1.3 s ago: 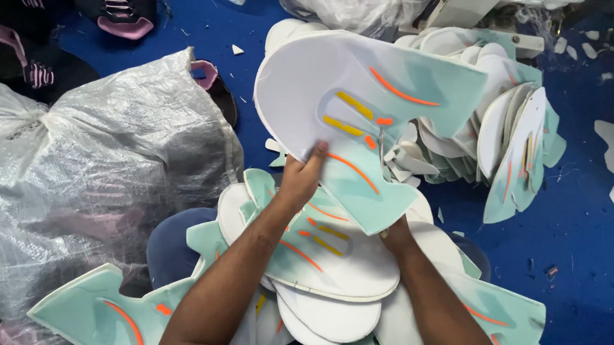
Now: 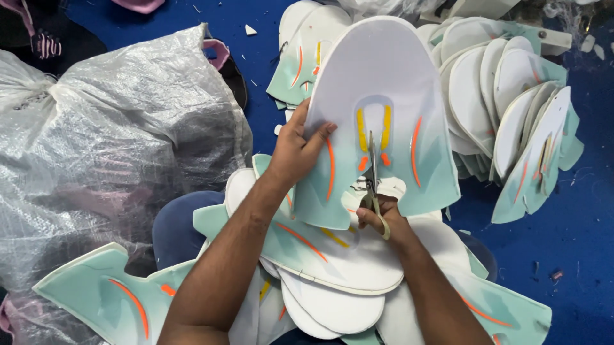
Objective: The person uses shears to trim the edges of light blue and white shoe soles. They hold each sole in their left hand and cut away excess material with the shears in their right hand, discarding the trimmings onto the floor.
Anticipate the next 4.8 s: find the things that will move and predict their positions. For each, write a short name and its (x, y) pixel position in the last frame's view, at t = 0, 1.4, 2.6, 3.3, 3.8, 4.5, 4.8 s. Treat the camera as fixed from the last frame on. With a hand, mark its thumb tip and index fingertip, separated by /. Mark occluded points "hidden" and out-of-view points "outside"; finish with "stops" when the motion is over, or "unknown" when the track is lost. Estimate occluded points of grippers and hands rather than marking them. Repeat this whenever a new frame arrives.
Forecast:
metal shears with brass handles: (372, 182) (385, 179) (372, 188) (398, 156) (377, 149) (396, 153) (400, 155)
mint and white shoe upper: (376, 120) (388, 169) (388, 153) (413, 142) (376, 130) (391, 143) (392, 150)
left hand: (333, 128)/(324, 99) (350, 149)/(350, 128) (339, 134)/(331, 111) (357, 151)/(357, 142) (346, 139)/(347, 136) (363, 150)/(360, 148) (366, 155)/(364, 152)
right hand: (359, 211)/(360, 214) (372, 204)/(363, 196) (380, 212)/(373, 204) (392, 204)/(381, 196) (372, 214)/(367, 215) (389, 200)/(372, 203) (396, 199)/(375, 198)

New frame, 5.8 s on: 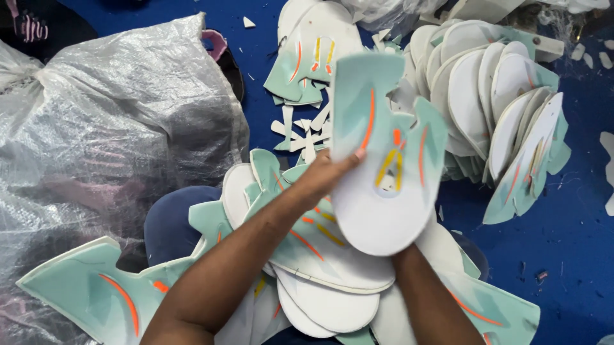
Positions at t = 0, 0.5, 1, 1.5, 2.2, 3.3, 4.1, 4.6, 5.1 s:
metal shears with brass handles: (397, 167) (396, 172) (376, 188) (393, 172) (510, 181) (397, 166) (409, 171) (395, 183) (391, 190)
mint and white shoe upper: (387, 161) (322, 122) (362, 147) (348, 136) (524, 111) (533, 124) stops
mint and white shoe upper: (321, 53) (321, 53) (321, 53) (321, 53) (321, 53) (336, 44) (377, 183) (363, 192) (362, 196)
left hand: (363, 156)/(365, 154) (322, 133)/(339, 131) (366, 172)/(370, 161) (332, 136)/(364, 139) (348, 131)/(363, 129) (280, 82)/(282, 83) (357, 203)/(360, 177) (375, 263)/(366, 253) (351, 187)/(350, 187)
right hand: (403, 179)/(370, 165) (379, 185)/(375, 192) (362, 215)/(357, 204) (374, 185)/(370, 187) (485, 178)/(474, 171) (386, 187)/(376, 192) (392, 190)/(382, 192) (368, 208)/(369, 206) (369, 229)/(376, 222)

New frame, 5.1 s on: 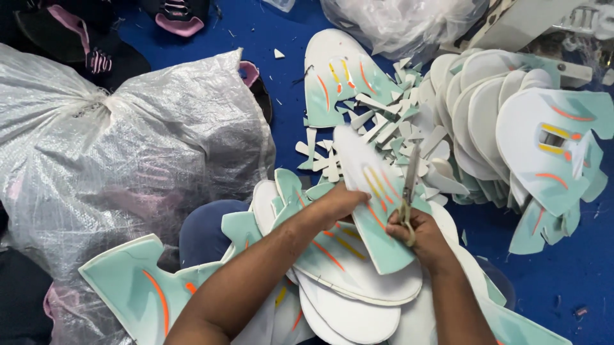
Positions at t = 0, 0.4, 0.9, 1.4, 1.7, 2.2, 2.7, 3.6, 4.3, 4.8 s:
metal shears with brass handles: (408, 194) (406, 191) (397, 178) (403, 175) (406, 182) (400, 193) (406, 185) (383, 201) (388, 205) (392, 199)
mint and white shoe upper: (377, 194) (346, 107) (368, 125) (373, 128) (384, 138) (388, 137) (386, 139) (377, 132) (391, 144) (396, 156)
left hand: (370, 190)/(370, 192) (327, 136)/(329, 128) (351, 155)/(354, 152) (356, 159)/(360, 159) (360, 162)/(362, 158) (361, 160)/(363, 159) (364, 163)/(359, 158) (335, 135)/(328, 117) (350, 148)/(342, 122) (362, 157)/(360, 134)
right hand: (387, 230)/(394, 224) (394, 214)/(391, 216) (390, 218)/(380, 208) (399, 219)/(390, 206) (386, 229)/(382, 214) (392, 209)/(380, 205) (394, 214)/(387, 201) (373, 231)/(375, 234) (376, 236)/(374, 236) (377, 226)/(378, 232)

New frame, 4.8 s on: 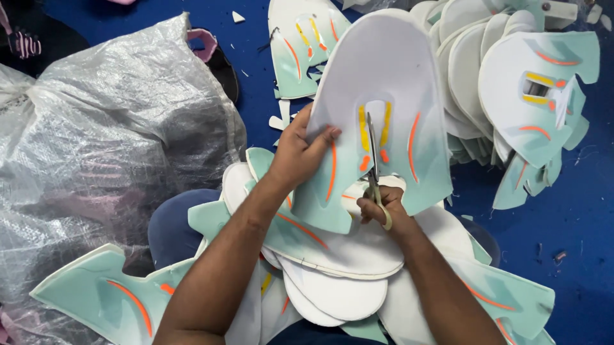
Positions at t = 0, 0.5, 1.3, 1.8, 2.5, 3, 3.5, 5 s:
metal shears with brass handles: (374, 172) (375, 172) (380, 163) (390, 146) (383, 143) (380, 158) (394, 137) (381, 144)
mint and white shoe upper: (375, 127) (376, 138) (382, 169) (398, 165) (410, 137) (397, 171) (419, 135) (378, 125)
left hand: (338, 132)/(334, 106) (339, 140)/(337, 123) (343, 144)/(345, 121) (342, 134)/(344, 122) (337, 135)/(335, 124) (341, 141)/(342, 130) (351, 150)/(349, 138) (347, 140)/(341, 133)
right hand: (360, 203)/(362, 209) (364, 197)/(364, 203) (366, 207)/(368, 185) (366, 205)/(361, 190) (364, 204)/(365, 197) (367, 200)/(366, 199) (369, 200)/(367, 203) (384, 196)/(372, 182)

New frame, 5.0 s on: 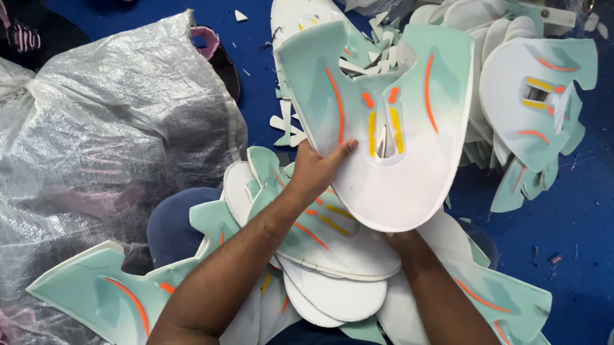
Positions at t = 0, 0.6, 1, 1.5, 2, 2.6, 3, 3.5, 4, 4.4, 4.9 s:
metal shears with brass handles: (384, 149) (391, 150) (390, 146) (399, 154) (398, 162) (395, 174) (380, 181) (398, 161) (550, 179) (407, 159) (384, 161)
mint and white shoe upper: (384, 129) (391, 141) (388, 141) (397, 154) (379, 140) (336, 121) (365, 141) (331, 123) (552, 101) (554, 108) (554, 108)
left hand: (353, 143)/(346, 135) (359, 150)/(352, 144) (360, 149)/(353, 142) (370, 161)/(365, 155) (338, 138)/(349, 141) (332, 127)/(348, 137) (360, 162)/(361, 168) (300, 122)/(350, 118) (351, 139)/(373, 133) (365, 177)/(362, 164) (380, 277)/(383, 230)
right hand: (385, 200)/(374, 186) (392, 197)/(374, 192) (407, 194)/(386, 183) (421, 184)/(395, 166) (376, 190)/(367, 184) (394, 197)/(378, 194) (369, 212)/(364, 207) (378, 178)/(377, 181) (515, 173)/(515, 161) (394, 175)/(390, 173) (388, 180)/(377, 189)

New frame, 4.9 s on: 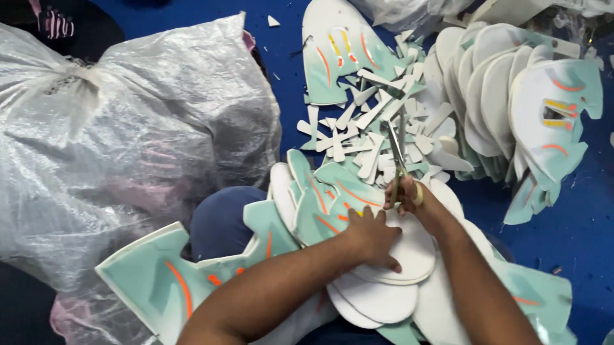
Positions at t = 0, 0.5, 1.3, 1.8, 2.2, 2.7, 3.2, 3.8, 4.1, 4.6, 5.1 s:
metal shears with brass handles: (400, 165) (341, 135) (432, 212) (447, 177) (405, 166) (384, 150) (397, 166) (398, 169) (404, 160) (409, 165) (386, 190)
mint and white shoe upper: (341, 46) (341, 46) (336, 92) (377, 81) (374, 93) (348, 82) (386, 109) (386, 108) (385, 107) (391, 120) (390, 127)
left hand: (397, 274)/(397, 231) (408, 281)/(396, 234) (286, 128)/(334, 113) (349, 127)/(350, 119) (373, 135)/(365, 120) (349, 118)/(341, 109) (376, 137)/(372, 133) (376, 135)/(372, 131) (380, 138)/(371, 132) (381, 148)/(352, 142) (360, 124)/(343, 91)
right hand: (405, 182)/(391, 191) (338, 138)/(338, 159) (430, 240)/(432, 227) (427, 204)/(426, 199) (393, 202)/(384, 202) (374, 211)/(370, 204) (389, 206)/(382, 193) (384, 222)/(377, 198) (387, 218)/(386, 197) (403, 203)/(388, 189) (375, 224)/(372, 221)

